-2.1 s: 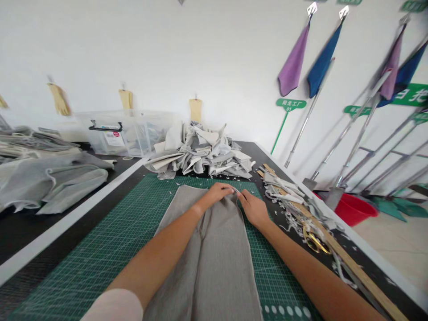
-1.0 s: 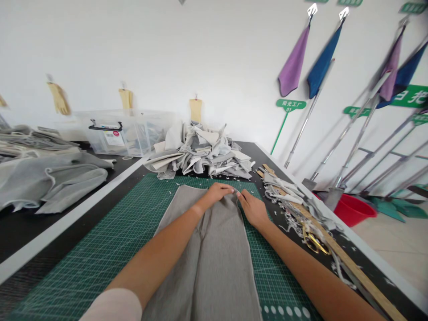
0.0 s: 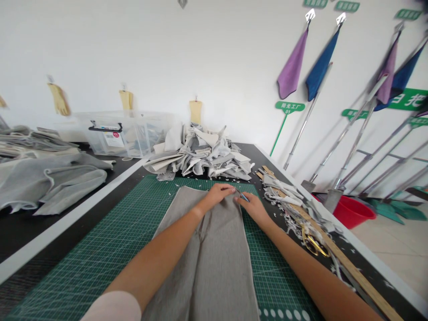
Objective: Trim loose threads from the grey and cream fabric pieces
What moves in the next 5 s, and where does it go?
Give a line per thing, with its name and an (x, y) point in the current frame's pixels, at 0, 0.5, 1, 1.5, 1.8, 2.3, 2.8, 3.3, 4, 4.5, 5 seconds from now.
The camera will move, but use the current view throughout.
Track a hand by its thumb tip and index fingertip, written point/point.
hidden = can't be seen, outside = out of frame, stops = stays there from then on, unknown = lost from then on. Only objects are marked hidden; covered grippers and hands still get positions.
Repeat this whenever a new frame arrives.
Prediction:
grey fabric piece: (210, 254) (199, 240) (184, 199) (189, 147) (202, 203) (198, 240) (201, 242) stops
blue thread snips: (243, 197) (231, 211) (239, 205) (335, 160) (308, 162) (249, 194) (253, 194) (253, 194) hidden hidden (241, 195)
left hand: (235, 190)/(237, 191) (212, 155)/(214, 154) (162, 100)/(165, 97) (86, 67)/(101, 58) (127, 126)/(129, 125) (161, 182)/(160, 182) (238, 197)/(237, 194) stops
right hand: (237, 197)/(240, 202) (229, 222)/(239, 221) (232, 211)/(242, 216) (312, 161)/(328, 179) (294, 167)/(312, 186) (244, 194)/(247, 202) (247, 194)/(248, 201) (248, 194)/(245, 198) (247, 194)/(248, 205) (245, 196)/(249, 206) (244, 197)/(246, 205)

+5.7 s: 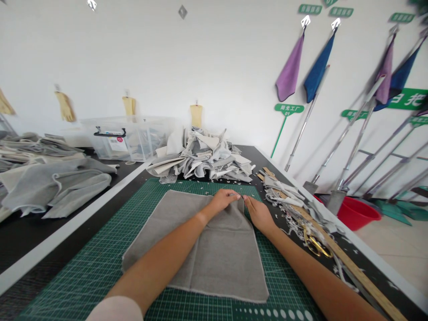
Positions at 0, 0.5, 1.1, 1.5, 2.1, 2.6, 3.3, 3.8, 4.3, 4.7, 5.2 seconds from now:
grey fabric piece: (204, 245) (203, 245) (199, 213) (209, 170) (226, 204) (205, 250) (213, 256) stops
blue thread snips: (244, 197) (247, 198) (244, 207) (292, 168) (344, 143) (248, 194) (250, 194) (246, 196) hidden hidden hidden
left hand: (240, 197)/(241, 197) (239, 194)/(241, 195) (212, 148)/(215, 147) (186, 110)/(189, 109) unknown
right hand: (246, 198)/(245, 206) (241, 200)/(245, 204) (240, 215)/(250, 219) (281, 172)/(295, 185) (308, 155)/(329, 173) (241, 193)/(247, 200) (243, 196)/(242, 197) (242, 197)/(242, 200) (244, 195)/(246, 204) stops

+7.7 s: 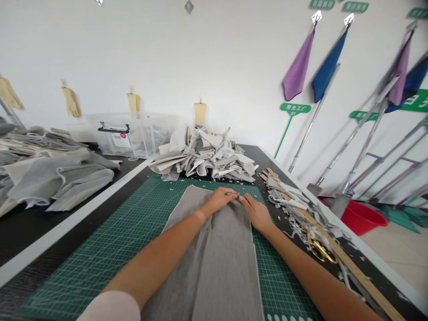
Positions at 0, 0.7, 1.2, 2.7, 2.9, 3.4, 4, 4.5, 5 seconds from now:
grey fabric piece: (213, 254) (214, 255) (213, 254) (240, 163) (243, 168) (230, 193) (219, 181) (214, 170) (233, 168)
left hand: (238, 196)/(240, 196) (238, 195)/(239, 196) (239, 195)/(240, 195) (212, 172)/(223, 166) (196, 158)/(204, 157) (153, 156)/(157, 159) (148, 113)/(156, 119) (140, 101)/(146, 106) (155, 112)/(158, 116)
right hand: (243, 198)/(244, 205) (246, 196)/(248, 202) (247, 197)/(247, 201) (300, 126)/(303, 126) (318, 125)/(326, 109) (300, 143)/(293, 139) (292, 152)/(290, 150) (294, 150)/(294, 145) (325, 134)/(330, 124)

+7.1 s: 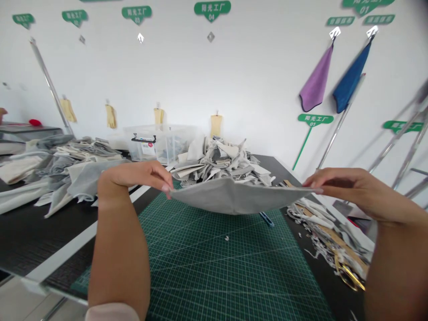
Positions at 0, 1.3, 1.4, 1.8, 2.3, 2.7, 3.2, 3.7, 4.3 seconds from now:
grey fabric piece: (234, 196) (230, 242) (229, 240) (229, 223) (228, 236) (222, 240) (226, 243) (229, 243) (202, 235)
right hand: (317, 191)/(312, 187) (253, 205)/(253, 203) (255, 203)/(255, 198) (264, 194)/(263, 192) (273, 238)/(268, 236) (268, 264)/(264, 266) (269, 236)/(273, 236) (268, 232)/(262, 233) (208, 197)/(212, 202)

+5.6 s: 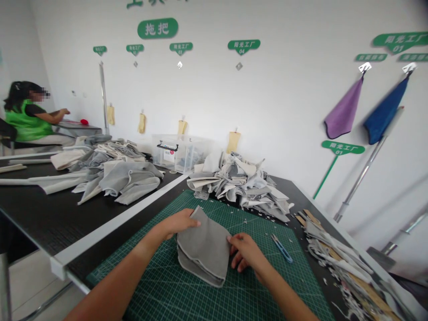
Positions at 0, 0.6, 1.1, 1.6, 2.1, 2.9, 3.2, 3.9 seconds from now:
grey fabric piece: (204, 247) (161, 155) (148, 163) (136, 170) (128, 174) stops
cream fabric piece: hidden hidden hidden hidden (207, 181) (234, 194) (244, 246) (244, 250)
left hand: (202, 224)/(203, 221) (150, 152)/(144, 149) unknown
right hand: (230, 235)/(233, 240) (228, 241)/(227, 245) (228, 241)/(227, 245) (232, 234)/(233, 238) (231, 222)/(232, 226) (247, 215)/(242, 226) (253, 243)/(253, 250) (255, 246)/(253, 240)

